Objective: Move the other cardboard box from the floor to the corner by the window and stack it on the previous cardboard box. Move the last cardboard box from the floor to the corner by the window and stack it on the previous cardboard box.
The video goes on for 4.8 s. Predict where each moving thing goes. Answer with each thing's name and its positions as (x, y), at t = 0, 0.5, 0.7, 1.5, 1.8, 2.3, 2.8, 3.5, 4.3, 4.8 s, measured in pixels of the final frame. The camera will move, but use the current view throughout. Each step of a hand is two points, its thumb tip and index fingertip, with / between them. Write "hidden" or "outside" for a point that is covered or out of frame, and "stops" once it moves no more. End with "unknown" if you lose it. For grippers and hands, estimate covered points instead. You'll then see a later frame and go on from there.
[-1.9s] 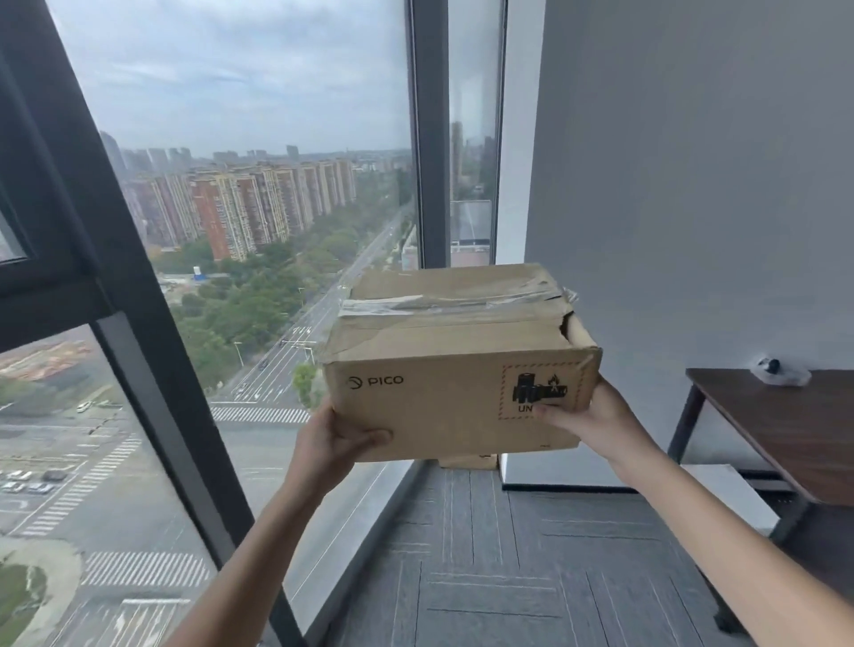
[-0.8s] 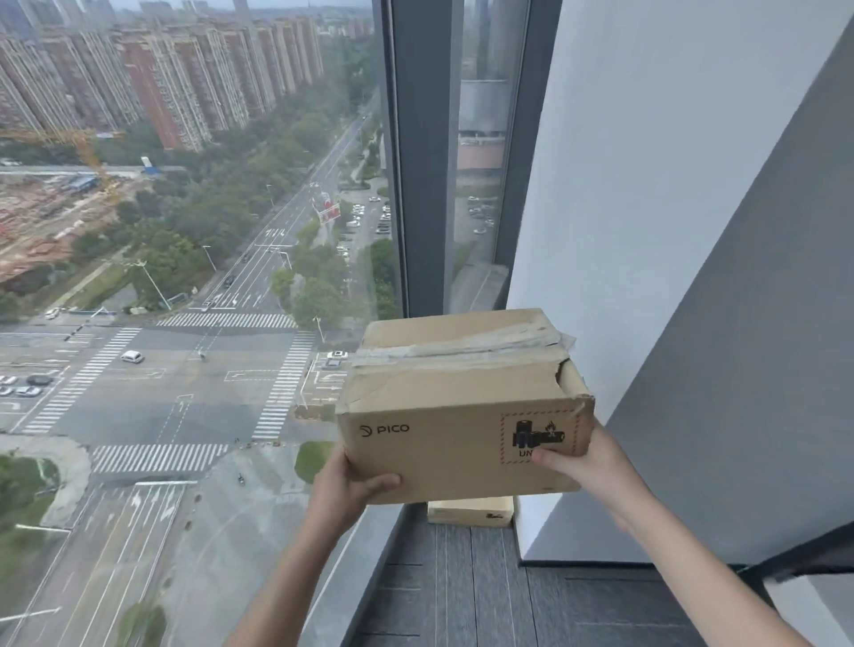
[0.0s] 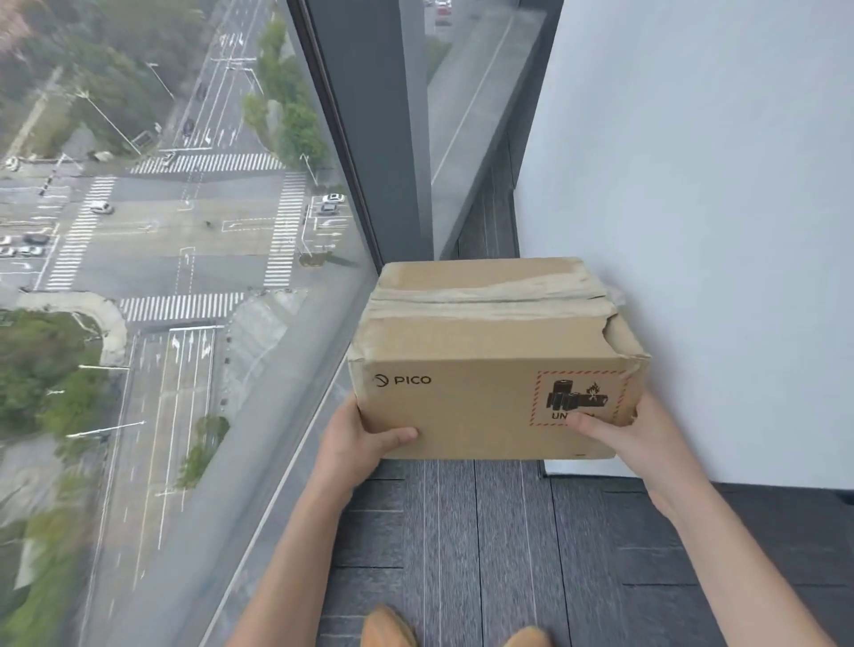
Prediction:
PICO cardboard box with torn corner: (496, 360) (485, 363) (474, 350) (480, 375) (480, 379) (505, 368) (505, 368) (505, 368) hidden hidden
left hand: (416, 436)/(389, 400) (426, 400)/(405, 376) (424, 396)/(404, 369) (429, 423)/(409, 387) (427, 423)/(415, 395) (427, 442)/(411, 420) (492, 536)/(464, 504) unknown
right hand: (564, 420)/(583, 384) (525, 402)/(541, 379) (519, 390)/(537, 363) (523, 415)/(538, 399) (523, 420)/(534, 406) (525, 436)/(534, 419) (589, 519)/(588, 500) unknown

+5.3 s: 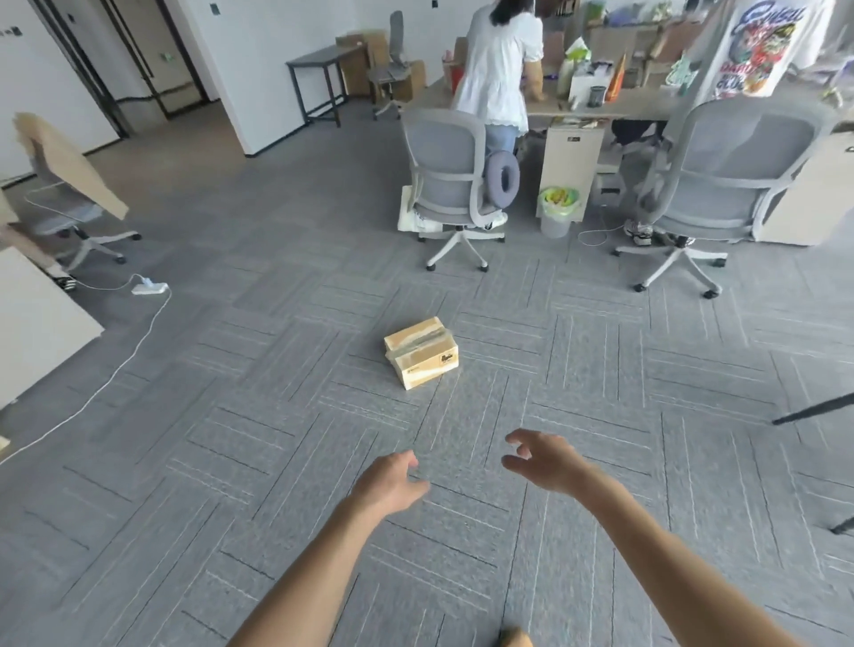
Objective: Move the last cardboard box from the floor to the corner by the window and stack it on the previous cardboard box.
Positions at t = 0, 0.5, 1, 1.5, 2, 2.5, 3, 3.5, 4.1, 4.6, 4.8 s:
PICO cardboard box with loose clear tape: (422, 352) (422, 352) (422, 352) (422, 352) (422, 352) (421, 347) (411, 325) (354, 255) (206, 91) outside outside
left hand: (428, 481)/(416, 463) (432, 325)/(421, 326) (419, 290)/(414, 293) (424, 347)/(414, 350) (422, 380)/(406, 384) (418, 379)/(413, 379) (405, 347)/(393, 348) (349, 274)/(334, 273) (223, 120)/(185, 103) outside outside
right hand: (504, 462)/(507, 443) (476, 306)/(476, 302) (462, 273)/(464, 275) (455, 325)/(458, 324) (453, 359)/(459, 349) (447, 362)/(449, 356) (433, 324)/(437, 326) (382, 252)/(380, 245) (265, 86)/(254, 68) outside outside

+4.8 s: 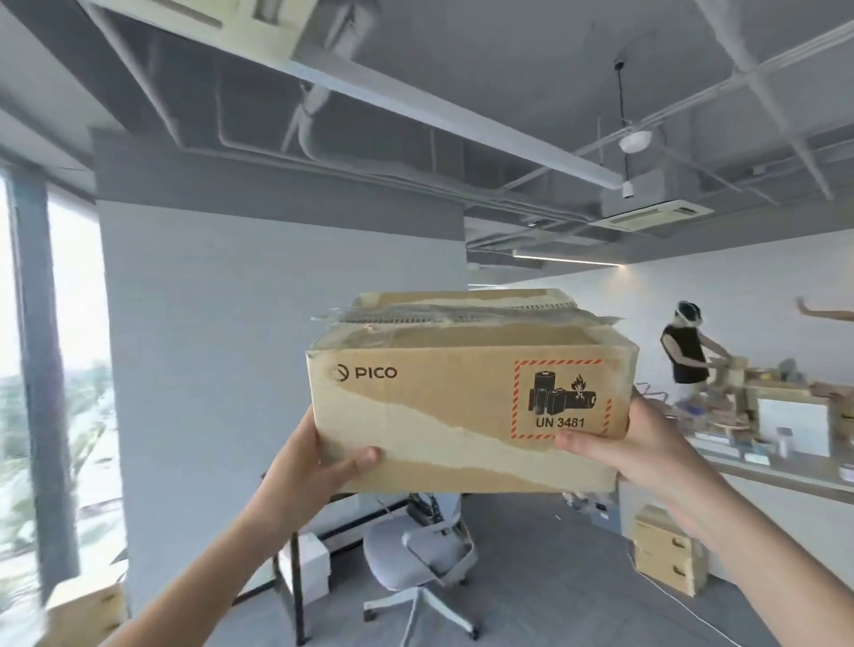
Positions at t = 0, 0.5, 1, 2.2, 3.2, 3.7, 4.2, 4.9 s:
PICO cardboard box with loose clear tape: (470, 394) (56, 390) outside (12, 389) (46, 429) (58, 482) (75, 534) (80, 556)
left hand: (380, 456)/(363, 402) outside outside outside (11, 470)/(9, 465) (26, 517)/(26, 515) (43, 574)/(38, 575) (43, 601)/(41, 603)
right hand: (553, 442)/(570, 394) (138, 418)/(172, 377) (36, 427)/(58, 397) (57, 405)/(64, 393) (74, 448)/(80, 440) (82, 497)/(93, 490) (95, 553)/(105, 545) (105, 578)/(109, 573)

